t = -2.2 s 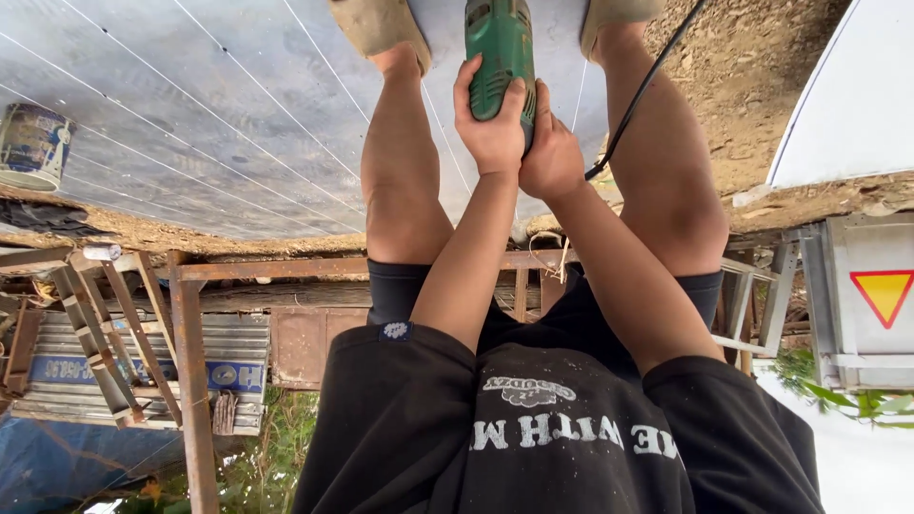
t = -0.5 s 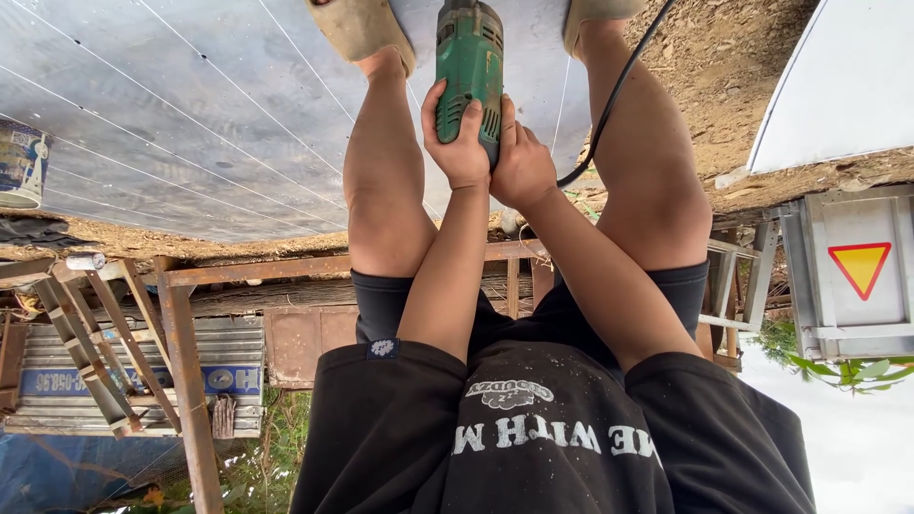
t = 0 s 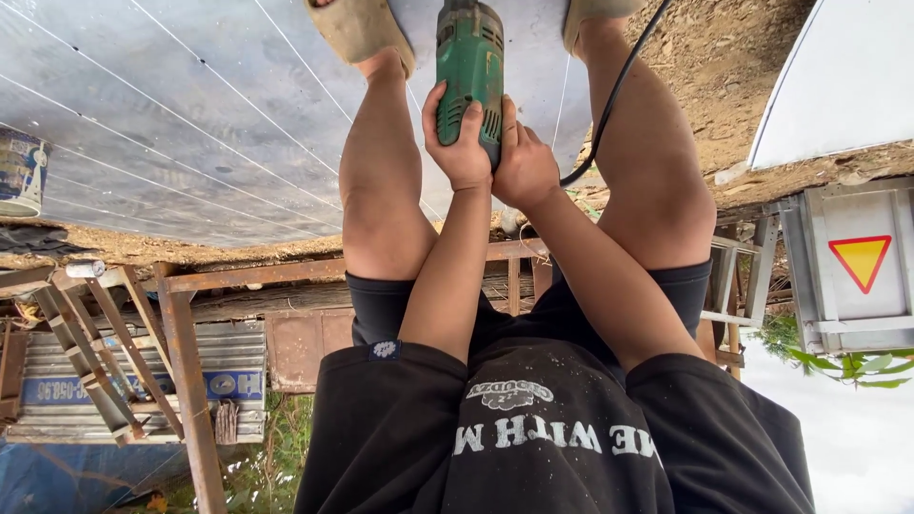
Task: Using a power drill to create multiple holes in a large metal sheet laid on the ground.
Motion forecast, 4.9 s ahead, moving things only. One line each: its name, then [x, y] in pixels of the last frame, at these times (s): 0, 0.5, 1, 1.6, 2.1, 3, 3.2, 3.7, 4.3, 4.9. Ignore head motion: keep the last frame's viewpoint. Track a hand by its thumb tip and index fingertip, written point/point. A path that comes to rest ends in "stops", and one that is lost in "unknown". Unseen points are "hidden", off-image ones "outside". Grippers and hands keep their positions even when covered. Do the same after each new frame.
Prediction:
green corded power drill: [470, 70] [475, 68] [486, 67] [475, 74] [477, 70] [488, 62] [490, 62] [488, 66] [484, 66] [478, 73]
left hand: [475, 103]/[445, 89] [483, 97]/[454, 82] [504, 96]/[472, 81] [477, 105]/[450, 91] [488, 98]/[452, 82] [503, 88]/[470, 72] [509, 91]/[478, 72] [509, 96]/[469, 74] [509, 96]/[455, 79] [499, 111]/[443, 81]
right hand: [479, 153]/[510, 99] [492, 149]/[518, 93] [507, 140]/[533, 87] [487, 152]/[510, 95] [491, 157]/[516, 91] [507, 141]/[533, 80] [513, 137]/[537, 83] [523, 161]/[532, 95] [510, 123]/[524, 86] [503, 134]/[519, 93]

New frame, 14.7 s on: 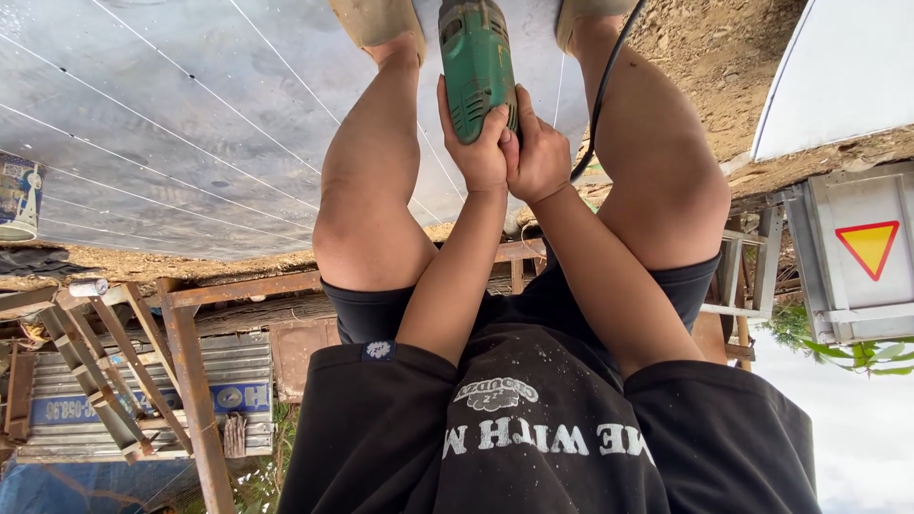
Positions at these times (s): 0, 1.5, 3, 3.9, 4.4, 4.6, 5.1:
left hand: [500, 108]/[445, 80] [496, 106]/[442, 77] [513, 94]/[452, 63] [514, 96]/[453, 78] [506, 92]/[447, 71] stops
right hand: [507, 130]/[522, 86] [504, 129]/[521, 84] [519, 114]/[532, 73] [515, 141]/[538, 77] [513, 139]/[535, 74] [512, 138]/[537, 77] [520, 133]/[541, 71]

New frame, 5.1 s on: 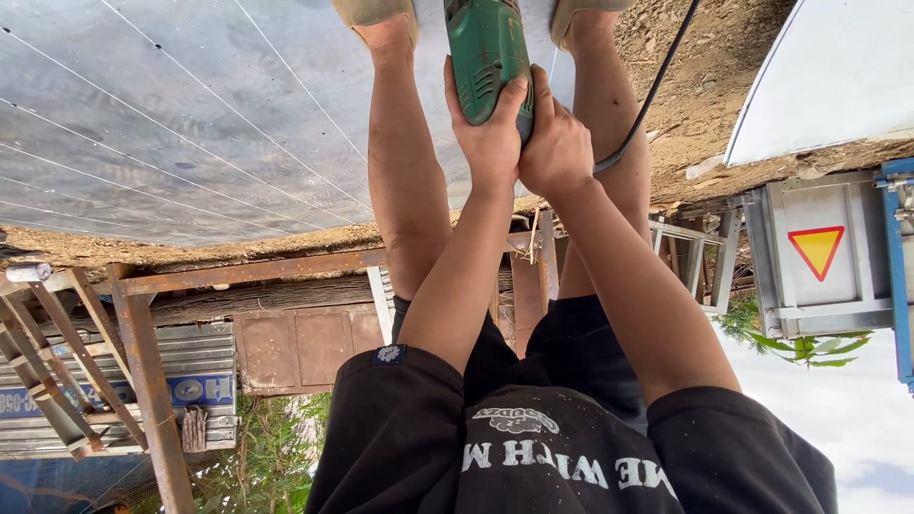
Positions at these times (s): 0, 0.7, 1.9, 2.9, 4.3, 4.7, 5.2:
green corded power drill: [487, 51] [489, 49] [490, 53] [487, 54] [478, 69] [478, 63] [478, 59]
left hand: [518, 82]/[452, 58] [522, 79]/[456, 55] [524, 78]/[456, 53] [520, 80]/[454, 55] [510, 103]/[442, 74] [510, 100]/[442, 70] [514, 84]/[440, 65]
right hand: [518, 128]/[543, 66] [522, 123]/[546, 63] [518, 130]/[548, 65] [519, 127]/[544, 66] [496, 141]/[529, 86] stops

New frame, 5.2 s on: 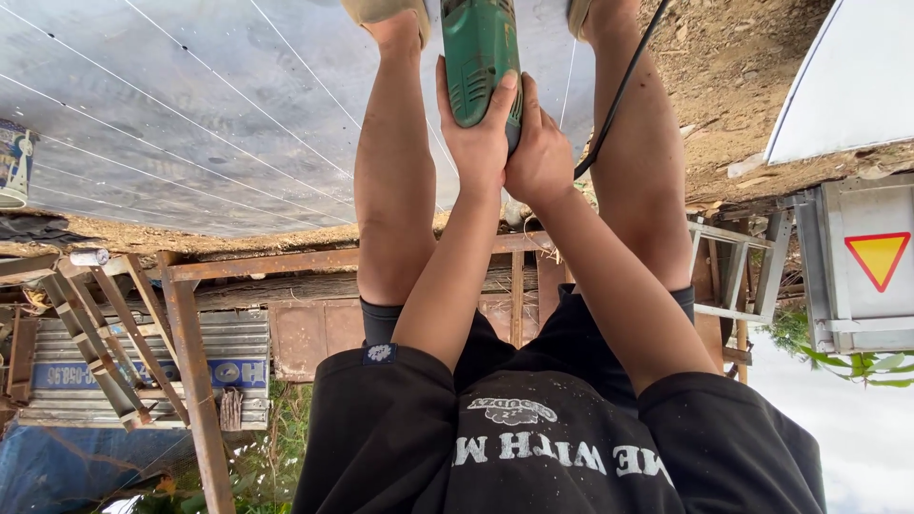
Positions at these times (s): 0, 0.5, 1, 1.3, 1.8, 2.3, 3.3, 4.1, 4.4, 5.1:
green corded power drill: [480, 53] [472, 51] [482, 39] [480, 47] [481, 45] [480, 46] [478, 48] [483, 47] [531, 45] [490, 55]
left hand: [509, 79]/[441, 60] [494, 88]/[436, 64] [507, 78]/[447, 50] [504, 85]/[444, 58] [504, 83]/[444, 57] [503, 86]/[444, 59] [497, 85]/[441, 63] [512, 89]/[449, 65] [568, 90]/[497, 50] [526, 96]/[458, 65]
right hand: [499, 140]/[533, 76] [495, 133]/[521, 72] [509, 122]/[536, 60] [508, 123]/[532, 65] [508, 124]/[533, 66] [509, 122]/[533, 67] [506, 124]/[530, 65] [504, 144]/[541, 73] [525, 144]/[567, 82] [510, 141]/[543, 83]

